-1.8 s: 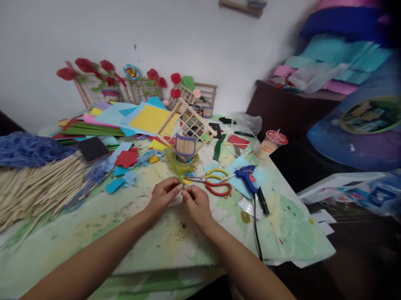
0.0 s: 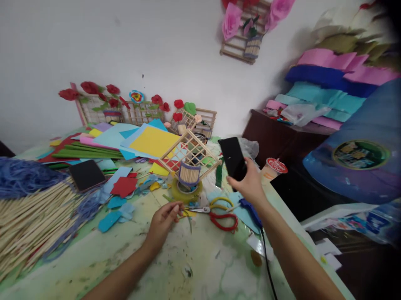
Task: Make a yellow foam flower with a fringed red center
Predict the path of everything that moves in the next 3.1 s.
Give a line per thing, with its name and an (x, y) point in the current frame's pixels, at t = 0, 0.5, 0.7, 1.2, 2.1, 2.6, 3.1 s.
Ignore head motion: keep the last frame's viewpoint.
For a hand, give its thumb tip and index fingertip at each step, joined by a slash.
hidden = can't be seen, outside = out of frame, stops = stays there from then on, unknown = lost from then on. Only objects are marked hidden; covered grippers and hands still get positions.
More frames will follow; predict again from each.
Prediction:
black smartphone: (233, 158) (182, 199) (182, 205) (187, 210) (182, 207) stops
right hand: (227, 175)/(240, 157) (176, 221)/(193, 193) (177, 223)/(191, 194) (211, 194)/(220, 183) (189, 216)/(192, 216) stops

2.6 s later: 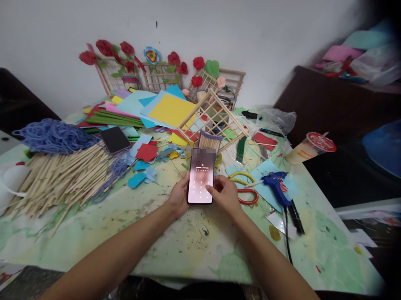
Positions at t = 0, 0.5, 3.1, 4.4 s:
thin green flower stem: hidden hidden (205, 194) (182, 176)
black smartphone: (202, 177) (202, 177) hidden (234, 146)
scissors with red and yellow handles: (238, 188) (238, 188) (238, 188) (227, 188)
left hand: (191, 173)/(203, 174) (192, 172)/(204, 175) (202, 191)/(208, 195) (176, 166)/(173, 162)

